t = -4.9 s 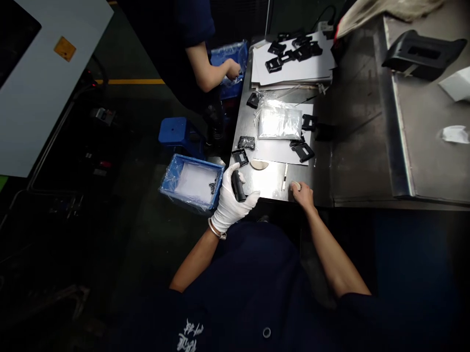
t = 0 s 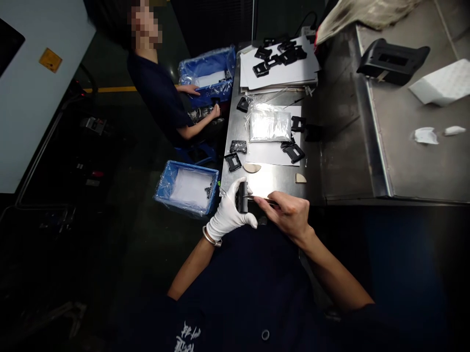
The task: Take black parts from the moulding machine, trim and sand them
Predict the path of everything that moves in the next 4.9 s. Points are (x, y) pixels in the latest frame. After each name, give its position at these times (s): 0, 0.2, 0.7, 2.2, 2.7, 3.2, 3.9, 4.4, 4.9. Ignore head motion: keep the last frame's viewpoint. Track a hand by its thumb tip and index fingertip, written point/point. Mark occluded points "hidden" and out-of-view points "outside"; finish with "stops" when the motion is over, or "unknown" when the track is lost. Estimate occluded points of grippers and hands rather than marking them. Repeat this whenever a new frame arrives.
black plastic moulded part: (242, 198) (246, 200) (244, 199) (234, 191) (236, 194) (238, 198) (253, 203) (248, 199) (247, 198)
slim trimming knife: (264, 200) (271, 190) (269, 188) (268, 199) (271, 201) (266, 210) (302, 213) (297, 218) (291, 217)
left hand: (262, 224)/(244, 178) (266, 231)/(249, 180) (263, 227)/(247, 178) (227, 197)/(223, 183) unknown
right hand: (257, 199)/(270, 206) (262, 187)/(275, 193) (260, 187)/(273, 194) (255, 194)/(254, 196) (261, 192)/(260, 198) (246, 208)/(248, 192) (277, 201)/(272, 196) (278, 208)/(269, 194) (275, 205)/(270, 195)

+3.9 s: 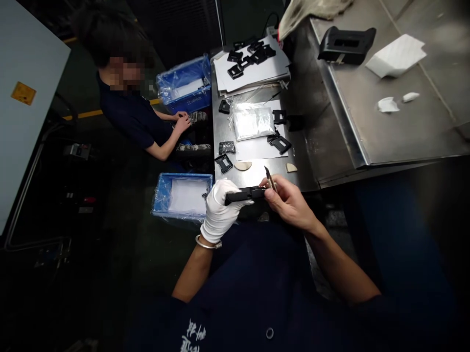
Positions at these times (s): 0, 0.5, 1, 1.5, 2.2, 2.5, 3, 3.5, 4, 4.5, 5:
black plastic moulded part: (245, 196) (240, 193) (239, 192) (239, 192) (239, 190) (239, 189) (240, 188) (247, 186) (246, 191) (246, 197) (246, 195)
slim trimming knife: (272, 182) (268, 187) (265, 188) (264, 188) (264, 187) (263, 187) (265, 187) (275, 185) stops
left hand: (251, 201)/(237, 194) (247, 198)/(233, 195) (244, 195)/(232, 195) (242, 194)/(232, 194) (242, 191)/(231, 190) (241, 190)/(231, 190) (242, 190)/(232, 189) (248, 192)/(246, 183) (247, 196)/(234, 197) (252, 200)/(245, 199) (253, 199)/(245, 197)
right hand: (267, 189)/(262, 186) (268, 196)/(258, 183) (266, 194)/(259, 185) (266, 192)/(259, 184) (266, 190)/(258, 183) (267, 190)/(257, 184) (265, 193)/(259, 182) (255, 191)/(258, 189) (257, 190)/(259, 191) (250, 191)/(267, 195) (251, 191)/(266, 195)

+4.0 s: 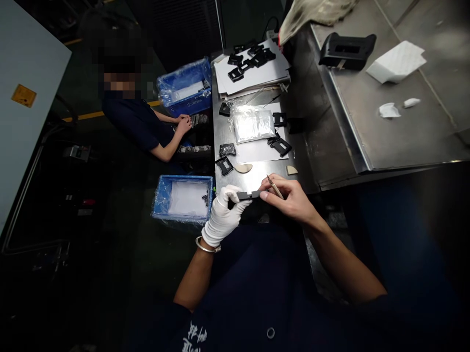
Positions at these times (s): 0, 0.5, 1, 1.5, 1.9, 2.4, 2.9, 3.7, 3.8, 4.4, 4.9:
black plastic moulded part: (248, 196) (247, 202) (247, 200) (248, 198) (247, 195) (246, 195) (246, 196) (246, 202) (247, 204) (238, 209) (185, 196)
slim trimming knife: (275, 188) (273, 188) (273, 188) (275, 191) (266, 194) (267, 194) (266, 195) (271, 199) (271, 200) (269, 205) (246, 192)
left hand: (249, 201)/(236, 201) (254, 204)/(246, 204) (255, 204)/(247, 202) (254, 202)/(242, 196) (252, 199)/(241, 194) (254, 198)/(241, 194) (253, 199)/(241, 197) (251, 204)/(241, 202) (252, 206)/(241, 204) (241, 211)/(232, 203) (187, 196)/(182, 190)
right hand: (259, 195)/(260, 196) (252, 195)/(269, 200) (252, 196)/(268, 200) (269, 195)/(267, 190) (265, 198)/(263, 192) (266, 199)/(262, 192) (266, 199)/(261, 193) (266, 205)/(261, 199) (266, 207)/(261, 202) (267, 208)/(263, 204) (241, 194)/(241, 192)

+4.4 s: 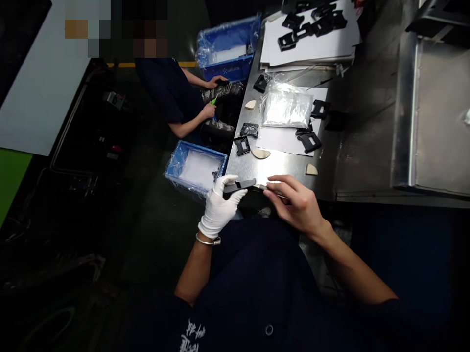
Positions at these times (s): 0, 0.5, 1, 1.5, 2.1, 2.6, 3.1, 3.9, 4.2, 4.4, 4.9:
black plastic moulded part: (240, 186) (194, 159) (183, 147) (203, 160) (228, 151) (229, 146) (237, 147) (235, 155) (238, 155) stops
slim trimming knife: (273, 192) (255, 173) (235, 173) (221, 162) (257, 147) (256, 148) (253, 151) (254, 158) (254, 157) (256, 157) (259, 158)
left hand: (243, 190)/(236, 179) (196, 161)/(192, 153) (184, 152)/(177, 151) (207, 168)/(193, 158) (228, 163)/(208, 155) (232, 159)/(225, 146) (240, 159)/(237, 155) (243, 159)/(236, 164) (245, 159)/(236, 165) (245, 159)/(236, 166) (248, 159)/(242, 167)
right hand: (270, 193)/(267, 189) (248, 173)/(250, 171) (229, 172)/(232, 170) (205, 161)/(209, 154) (241, 145)/(237, 155) (241, 148)/(239, 151) (241, 146)/(243, 156) (245, 155)/(241, 157) (244, 155)/(241, 160) (244, 155)/(241, 159) (248, 156)/(242, 157)

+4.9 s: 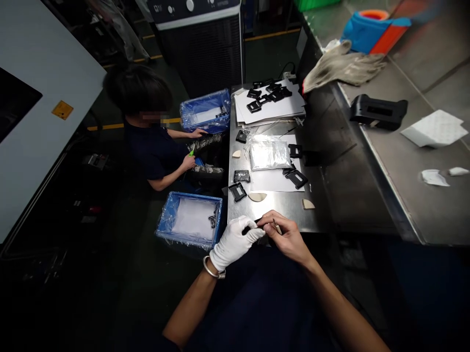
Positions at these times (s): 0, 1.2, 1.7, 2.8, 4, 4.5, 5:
black plastic moulded part: (254, 225) (261, 223) (263, 224) (263, 227) (267, 230) (265, 232) (260, 234)
slim trimming knife: (275, 227) (285, 229) (288, 226) (290, 223) (300, 230) (294, 235) (292, 235)
left hand: (264, 229)/(257, 234) (269, 225)/(262, 233) (268, 225)/(261, 233) (248, 215)/(259, 230) (256, 226)/(261, 231) (260, 227)/(255, 236) (269, 233)/(263, 238)
right hand: (263, 227)/(257, 227) (269, 227)/(263, 226) (268, 225)/(265, 228) (269, 220)/(266, 225) (277, 225)/(272, 228) (271, 227)/(268, 231) (270, 228)/(267, 233)

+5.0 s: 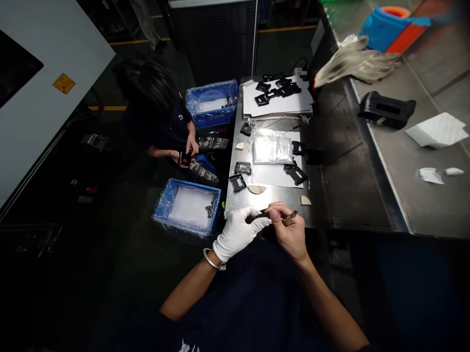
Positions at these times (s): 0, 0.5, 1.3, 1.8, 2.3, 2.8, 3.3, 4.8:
black plastic moulded part: (259, 216) (264, 214) (264, 216) (264, 214) (270, 211) (273, 215) (270, 217) (283, 212)
slim trimming knife: (290, 218) (292, 217) (289, 218) (290, 216) (298, 213) (307, 220) (304, 228) (309, 212)
left hand: (268, 215)/(261, 221) (265, 211)/(261, 222) (264, 209)/(261, 221) (262, 210)/(263, 221) (267, 206)/(266, 217) (268, 209)/(269, 220) (263, 202)/(267, 222) (277, 201)/(281, 215)
right hand: (270, 210)/(266, 216) (270, 210)/(266, 215) (270, 209)/(266, 215) (273, 208)/(268, 213) (278, 204)/(271, 208) (283, 210)/(276, 214) (280, 216)/(276, 220) (296, 209)/(289, 217)

